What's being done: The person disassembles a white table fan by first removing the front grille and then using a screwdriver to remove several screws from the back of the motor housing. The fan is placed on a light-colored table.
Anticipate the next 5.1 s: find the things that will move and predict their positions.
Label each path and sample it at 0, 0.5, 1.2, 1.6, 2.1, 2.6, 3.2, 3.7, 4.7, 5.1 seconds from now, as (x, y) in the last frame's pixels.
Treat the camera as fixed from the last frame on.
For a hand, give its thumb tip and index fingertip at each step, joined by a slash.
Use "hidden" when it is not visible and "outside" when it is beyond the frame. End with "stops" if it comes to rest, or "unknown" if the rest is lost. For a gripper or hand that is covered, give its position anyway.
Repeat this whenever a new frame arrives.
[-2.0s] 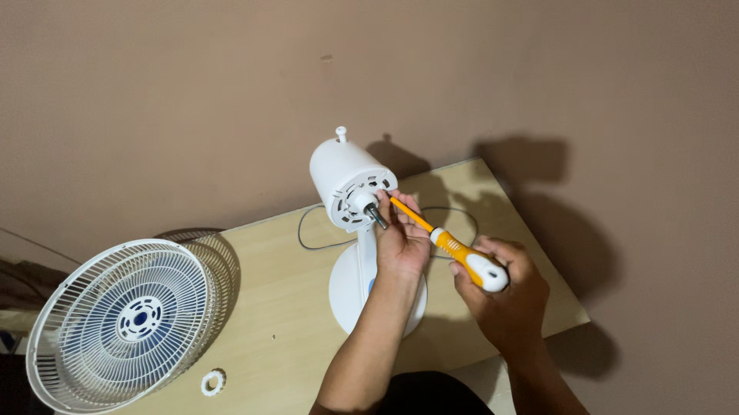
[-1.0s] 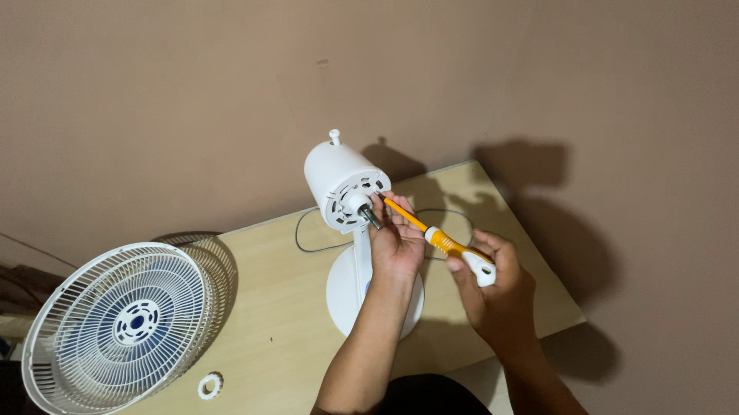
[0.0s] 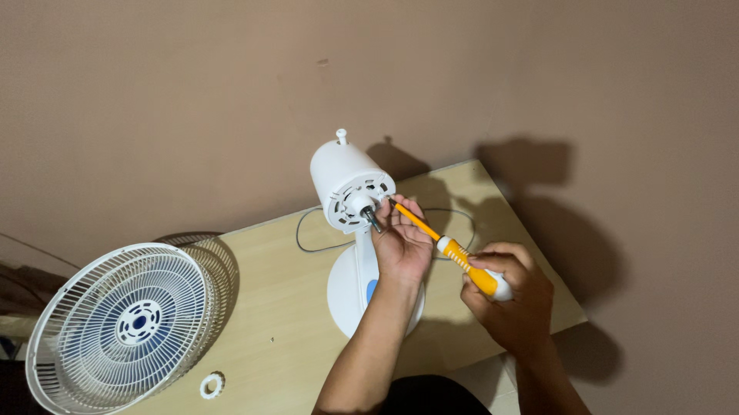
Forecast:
orange and white screwdriver: (449, 247) (495, 257) (440, 285) (395, 280) (381, 285) (398, 284) (443, 239) (435, 240) (437, 241) (416, 238)
small metal screw: (390, 201) (417, 212) (279, 283) (267, 333) hidden hidden (264, 339) stops
left hand: (386, 202)/(391, 202) (413, 214)/(417, 212) (275, 291)/(275, 283) (261, 334)/(260, 330) (275, 339)/(275, 336) (264, 342)/(253, 332) (356, 243)/(344, 229) (388, 227)/(374, 207) (411, 231)/(392, 201) (406, 236)/(383, 212)
right hand: (468, 275)/(478, 260) (525, 283)/(534, 264) (475, 294)/(472, 275) (434, 284)/(424, 269) (415, 286)/(406, 271) (434, 288)/(425, 271) (463, 264)/(475, 254) (457, 266)/(468, 254) (461, 269)/(471, 257) (427, 267)/(451, 248)

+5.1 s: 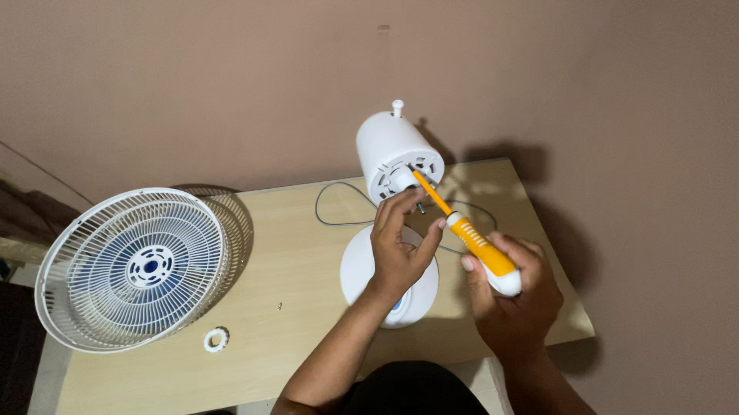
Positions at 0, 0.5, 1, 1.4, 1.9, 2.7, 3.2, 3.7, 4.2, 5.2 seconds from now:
left hand: (441, 220)/(423, 192) (434, 216)/(432, 207) (436, 219)/(434, 211) (436, 216)/(432, 204) (471, 224)/(472, 195) (471, 254)/(458, 218) (476, 241)/(478, 211) (478, 252)/(464, 220) (470, 237)/(451, 232) (461, 236)/(465, 216)
right hand: (467, 256)/(497, 240) (476, 260)/(486, 236) (474, 276)/(467, 264) (486, 243)/(500, 225) (475, 257)/(468, 254) (456, 270)/(494, 236) (459, 267)/(471, 248) (466, 269)/(503, 260) (459, 263)/(484, 226) (451, 275)/(462, 241)

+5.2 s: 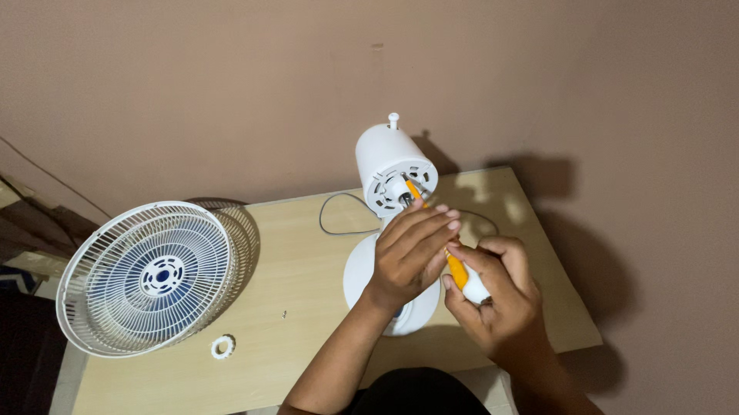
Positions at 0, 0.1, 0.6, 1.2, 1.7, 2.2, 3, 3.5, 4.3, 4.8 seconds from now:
left hand: (457, 243)/(458, 223) (457, 237)/(447, 231) (451, 249)/(454, 225) (453, 245)/(444, 222) (462, 230)/(440, 233) (450, 241)/(447, 236) (456, 252)/(445, 236) (453, 243)/(441, 235) (417, 210)/(398, 183) (411, 199)/(399, 179)
right hand: (447, 281)/(457, 248) (455, 285)/(460, 246) (457, 281)/(461, 256) (453, 279)/(468, 243) (451, 282)/(490, 259) (449, 300)/(506, 257) (454, 278)/(468, 256) (451, 278)/(465, 249) (463, 269)/(481, 242) (465, 260)/(487, 233)

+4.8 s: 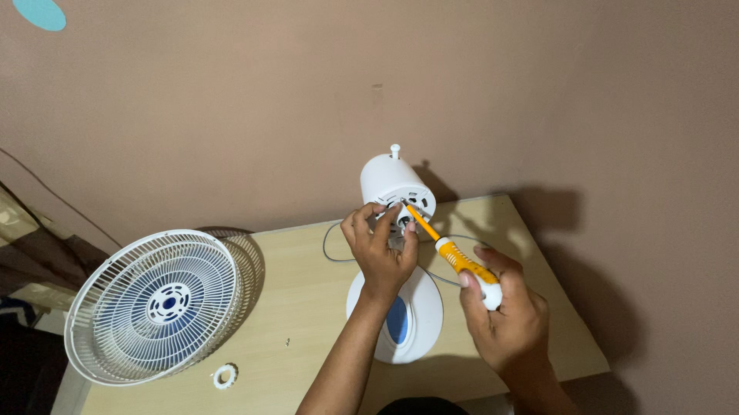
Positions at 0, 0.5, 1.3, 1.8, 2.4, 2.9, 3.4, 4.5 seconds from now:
orange and white screwdriver: (447, 248) (450, 245) (445, 247) (460, 261) (411, 273) (372, 303) (366, 316) (434, 279)
small metal screw: (404, 202) (403, 204) (409, 203) (400, 217) (295, 299) (277, 339) (280, 338) (281, 346)
left hand: (410, 225)/(399, 206) (400, 214)/(398, 202) (402, 212)/(406, 199) (396, 220)/(391, 214) (297, 299)/(294, 293) (277, 343)/(276, 340) (283, 338)/(285, 334) (401, 249)/(399, 233)
right hand: (462, 281)/(482, 255) (468, 273)/(503, 239) (459, 285)/(470, 259) (489, 293)/(504, 278) (445, 295)/(463, 276) (406, 319)/(416, 297) (401, 329)/(408, 306) (444, 312)/(470, 302)

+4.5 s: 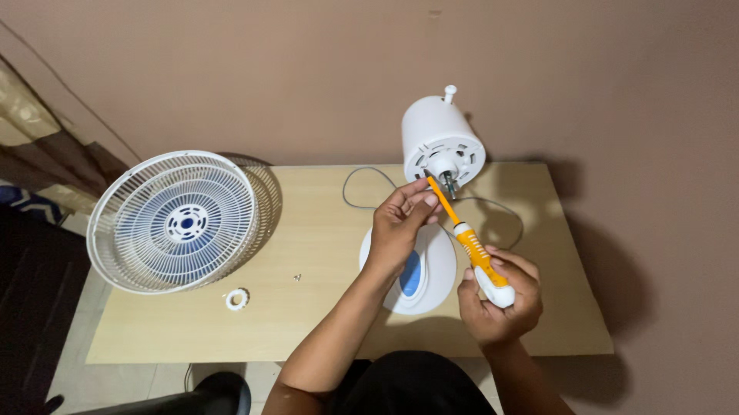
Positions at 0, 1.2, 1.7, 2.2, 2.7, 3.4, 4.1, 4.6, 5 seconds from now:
orange and white screwdriver: (464, 233) (450, 230) (444, 233) (439, 232) (435, 238) (430, 242) (437, 233) (440, 234) (434, 242)
left hand: (430, 199)/(429, 183) (436, 198)/(439, 204) (431, 203)/(443, 200) (433, 200)/(433, 208) (426, 210)/(439, 209) (439, 240)/(447, 232) (425, 243)/(442, 222) (428, 238)/(451, 223) (432, 244)/(444, 229)
right hand: (468, 268)/(501, 261) (447, 267)/(472, 254) (444, 291)/(432, 263) (454, 292)/(448, 250) (439, 294)/(438, 263) (422, 323)/(450, 258) (435, 299)/(452, 276) (440, 296)/(421, 286) (434, 300)/(429, 286)

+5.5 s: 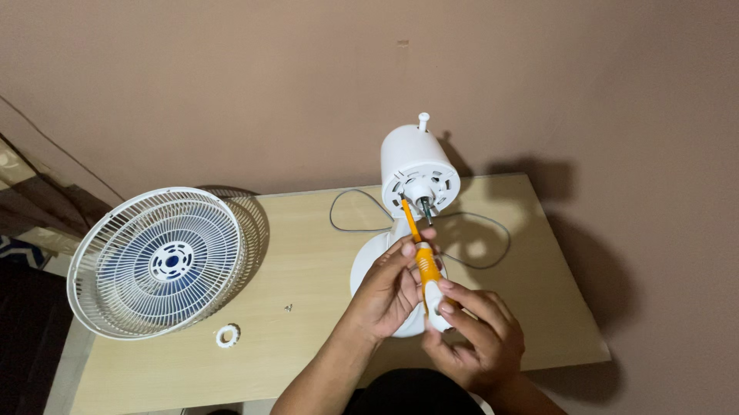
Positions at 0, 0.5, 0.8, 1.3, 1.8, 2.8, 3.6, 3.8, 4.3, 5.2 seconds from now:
orange and white screwdriver: (425, 255) (431, 256) (430, 257) (431, 259) (440, 250) (435, 250) (437, 251) (440, 248) (442, 246) (444, 254)
left hand: (408, 247)/(430, 234) (420, 253)/(438, 242) (416, 265)/(437, 238) (423, 264)/(433, 234) (392, 223)/(393, 200) (389, 205)/(394, 196) stops
right hand: (433, 319)/(443, 303) (429, 311)/(467, 314) (413, 316)/(462, 281) (428, 304)/(465, 267) (443, 288)/(455, 276) (446, 288)/(449, 272) (437, 290)/(449, 272) (458, 282)/(472, 252) (442, 288)/(479, 257) (456, 292)/(464, 278)

